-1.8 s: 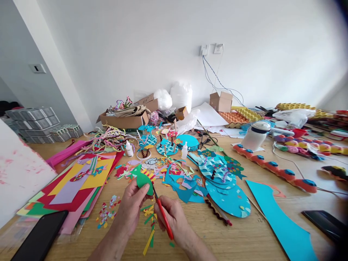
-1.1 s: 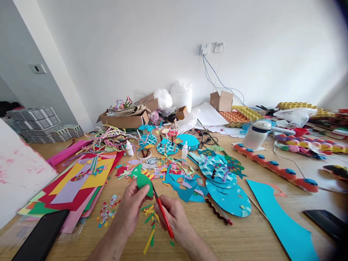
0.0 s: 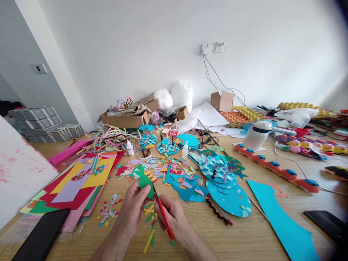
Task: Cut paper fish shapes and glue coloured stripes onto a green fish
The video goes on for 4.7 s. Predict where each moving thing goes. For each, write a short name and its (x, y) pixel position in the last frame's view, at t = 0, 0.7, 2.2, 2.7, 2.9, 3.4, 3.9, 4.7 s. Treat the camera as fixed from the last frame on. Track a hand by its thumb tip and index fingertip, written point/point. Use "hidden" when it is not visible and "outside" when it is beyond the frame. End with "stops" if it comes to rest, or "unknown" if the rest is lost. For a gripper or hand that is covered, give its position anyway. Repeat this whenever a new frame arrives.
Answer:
green paper fish with red and yellow stripes: (145, 183) (143, 184) (144, 187) (144, 188) (144, 188) (144, 190) stops
left hand: (151, 185)/(152, 186) (149, 184)/(148, 183) (149, 186)/(145, 185) stops

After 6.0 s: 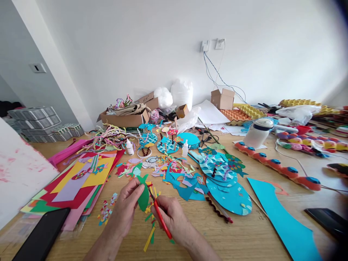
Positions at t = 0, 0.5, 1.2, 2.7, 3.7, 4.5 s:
green paper fish with red and yellow stripes: (143, 193) (143, 194) (143, 194) (139, 211) (128, 200) (134, 196)
left hand: (146, 185)/(144, 192) (146, 187)/(146, 189) (147, 186)/(146, 190) (144, 206)/(144, 209) (132, 191)/(136, 184) (136, 190)/(140, 186)
right hand: (151, 207)/(159, 217) (152, 206)/(159, 217) (151, 207)/(158, 218) (156, 205)/(157, 213) (153, 206)/(156, 221) (163, 198)/(157, 222)

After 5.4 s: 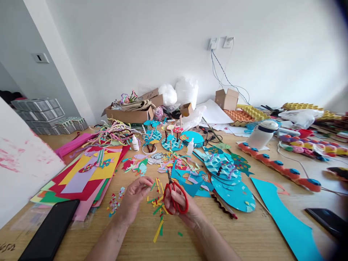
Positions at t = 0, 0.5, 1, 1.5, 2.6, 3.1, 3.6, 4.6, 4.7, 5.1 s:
green paper fish with red and yellow stripes: (157, 195) (163, 197) (160, 194) (111, 169) hidden (91, 175) stops
yellow paper fish with green and lilac stripes: (101, 157) (101, 157) (101, 157) (101, 157) (101, 157) (101, 157) (101, 157) (90, 145) (92, 144) (111, 137)
left hand: (151, 189)/(150, 185) (162, 201)/(169, 206) (165, 201)/(166, 197) (114, 173)/(117, 167) unknown
right hand: (172, 190)/(168, 197) (168, 191)/(170, 188) (163, 196)/(168, 190) (163, 195)/(167, 193) (161, 199)/(166, 196) (163, 197)/(166, 196) (161, 199)/(166, 196) (161, 198)/(165, 197) (161, 198)/(165, 197) (166, 190)/(168, 192)

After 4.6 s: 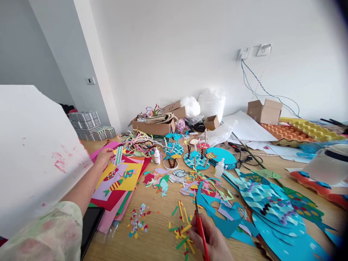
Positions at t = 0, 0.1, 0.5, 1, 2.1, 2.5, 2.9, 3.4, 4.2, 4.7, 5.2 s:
red-handled scissors: (200, 225) (199, 226) (206, 221) (221, 224) (225, 225) (225, 222) (225, 218) (217, 227) (218, 220) (215, 225) (211, 230)
yellow paper fish with green and lilac stripes: (117, 154) (120, 155) (142, 155) (212, 237) (208, 218) (205, 219) (204, 223) (207, 234) (204, 221) (194, 207) (195, 205)
right hand: (186, 232)/(191, 231) (186, 232)/(191, 231) (195, 224)/(196, 226) (217, 225)/(207, 219) (221, 222)/(210, 216) (209, 222)/(212, 217) (209, 218)/(212, 213) (201, 228)/(205, 223) (203, 225)/(207, 215) (204, 221)/(204, 223) (202, 227)/(200, 232)

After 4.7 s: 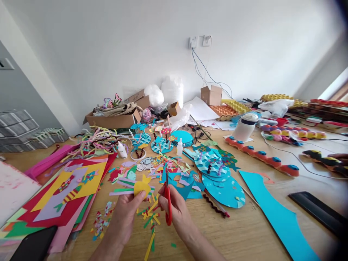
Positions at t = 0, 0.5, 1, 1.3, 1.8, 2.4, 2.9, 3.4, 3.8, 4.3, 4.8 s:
red-handled scissors: (167, 195) (165, 200) (179, 188) (170, 196) (164, 199) (160, 212) (159, 213) (158, 214) stops
yellow paper fish with green and lilac stripes: (141, 188) (140, 186) (160, 191) (152, 211) (150, 211) (141, 194) (142, 194) (140, 197) stops
left hand: (149, 192)/(148, 191) (147, 189)/(145, 189) (148, 197)/(150, 183) (131, 197)/(139, 193) (150, 210)/(154, 211) (144, 190)/(143, 184) (148, 195)/(144, 186) (147, 196)/(146, 192) stops
right hand: (158, 196)/(160, 197) (156, 202)/(158, 205) (165, 195)/(169, 187) (159, 212)/(162, 199) (155, 212)/(157, 203) (152, 208)/(157, 222) (152, 209)/(155, 223) (151, 210)/(155, 225) (150, 211)/(155, 225) (149, 212)/(155, 227) (148, 213)/(159, 228)

